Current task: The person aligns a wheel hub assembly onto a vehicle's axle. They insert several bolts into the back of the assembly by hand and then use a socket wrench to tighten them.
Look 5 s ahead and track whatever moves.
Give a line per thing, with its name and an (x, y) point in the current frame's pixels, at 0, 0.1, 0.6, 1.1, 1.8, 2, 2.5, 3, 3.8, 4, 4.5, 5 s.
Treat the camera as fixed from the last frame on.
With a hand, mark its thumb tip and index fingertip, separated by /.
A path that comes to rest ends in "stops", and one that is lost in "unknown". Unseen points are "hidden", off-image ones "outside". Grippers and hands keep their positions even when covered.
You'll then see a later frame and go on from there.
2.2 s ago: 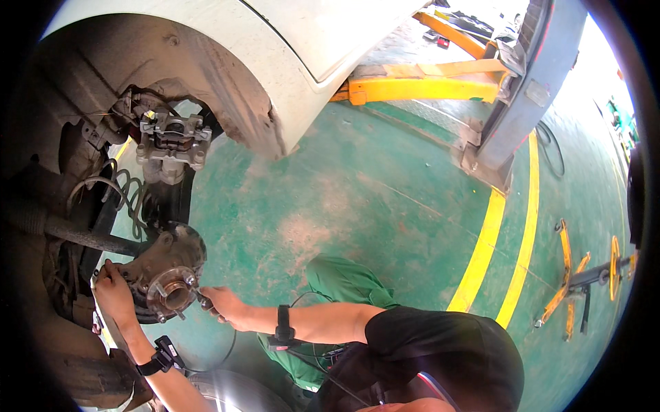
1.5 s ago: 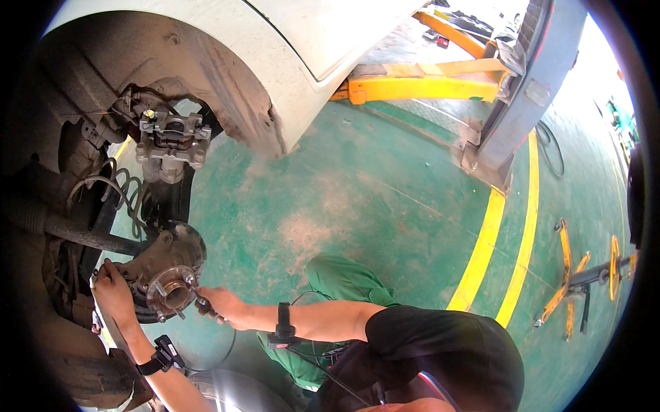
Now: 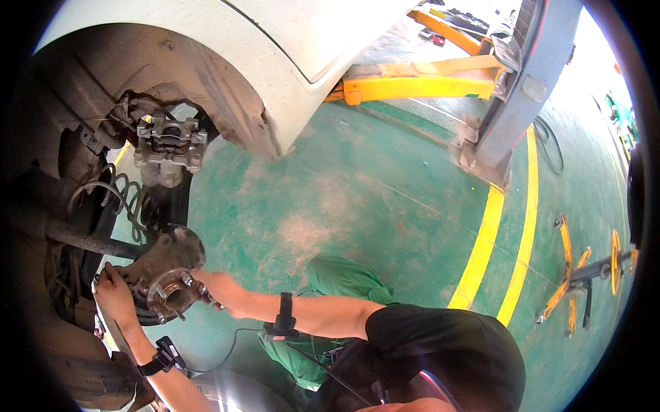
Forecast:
rusty wheel hub assembly: (169, 284) (169, 284) (170, 283) (169, 285) (183, 262) (171, 279) stops
handful of chrome lug nuts: (210, 298) (209, 297) (210, 295) (206, 299) (229, 270) (221, 290) (224, 285) (222, 289) (220, 287) (223, 292) (219, 286) (215, 293)
chrome lug nut: (189, 280) (188, 279) (190, 279) (189, 280) (208, 259) (200, 276) (204, 273) (202, 276) (198, 272) (199, 276) stops
right hand: (193, 270)/(195, 287) (194, 267)/(195, 284) (196, 266)/(197, 284) (194, 270)/(194, 286) (220, 250)/(213, 263) (205, 265)/(202, 281) (211, 258)/(206, 272) (206, 261)/(203, 277) (202, 262)/(202, 276) (205, 265)/(205, 280) (202, 261)/(202, 278) (193, 264)/(196, 282)

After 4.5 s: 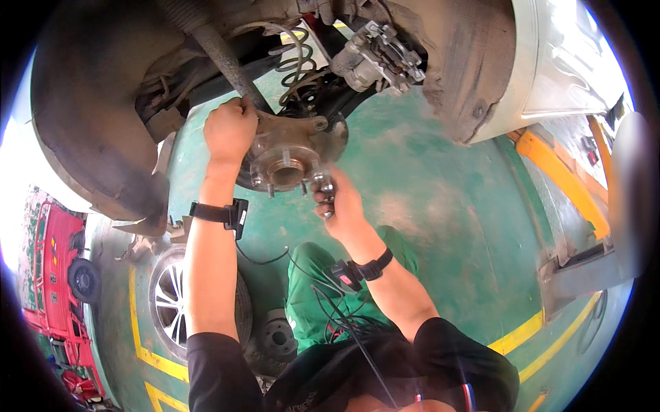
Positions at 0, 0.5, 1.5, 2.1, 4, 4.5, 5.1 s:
handful of chrome lug nuts: (327, 197) (320, 200) (323, 202) (330, 203) (329, 202) (332, 203) (339, 161)
right hand: (332, 166)/(318, 178) (324, 162)/(312, 177) (330, 163)/(314, 181) (332, 165)/(318, 181) (328, 169)/(320, 181) (327, 173)/(321, 186) (334, 133)/(329, 139)

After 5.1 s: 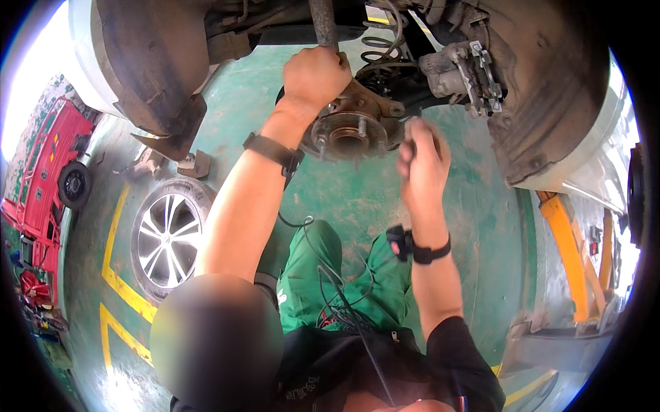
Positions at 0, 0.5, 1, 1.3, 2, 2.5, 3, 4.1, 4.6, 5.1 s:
rusty wheel hub assembly: (351, 125) (347, 123) (350, 120) (346, 118) (358, 109) (355, 112) (349, 114) stops
handful of chrome lug nuts: (408, 151) (370, 70) (382, 84) (383, 88) (387, 71) (390, 62) (385, 63) stops
chrome lug nut: (321, 139) (325, 138) (330, 136) hidden hidden hidden hidden (336, 134) stops
left hand: (342, 58)/(331, 66) (327, 98)/(308, 76) (339, 131)/(326, 135) (341, 128)/(327, 130) (349, 122)/(341, 132) (345, 125)/(326, 115) (338, 120)/(319, 112) (347, 136)/(324, 136) (348, 133)/(327, 132) (346, 128)/(326, 113)
right hand: (415, 123)/(407, 127) (353, 58)/(353, 67) (369, 76)/(373, 84) (369, 78)/(374, 85) (379, 51)/(379, 58) (378, 58)/(383, 63) (375, 57)/(380, 63) stops

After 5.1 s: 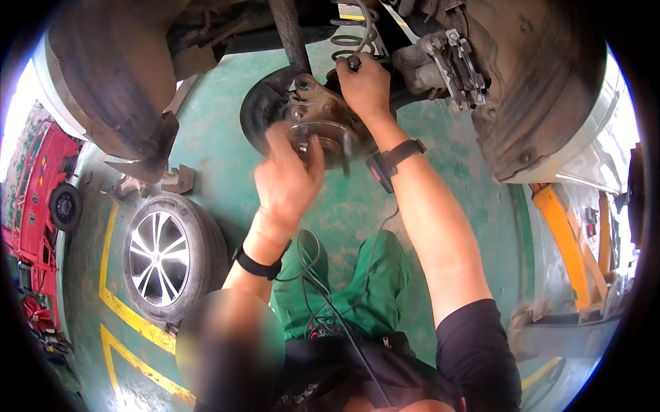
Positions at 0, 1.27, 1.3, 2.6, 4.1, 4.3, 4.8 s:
rusty wheel hub assembly: (322, 124) hidden hidden (332, 118) (309, 137) (302, 133) (304, 132)
handful of chrome lug nuts: (354, 63) hidden hidden (376, 63) (415, 317) (415, 315) (421, 314)
left hand: (313, 138)/(291, 125) (315, 140)/(292, 125) (314, 138)/(290, 122) (325, 122)/(312, 113) (300, 79)/(307, 89) (294, 80)/(305, 82) (297, 81)/(300, 81)

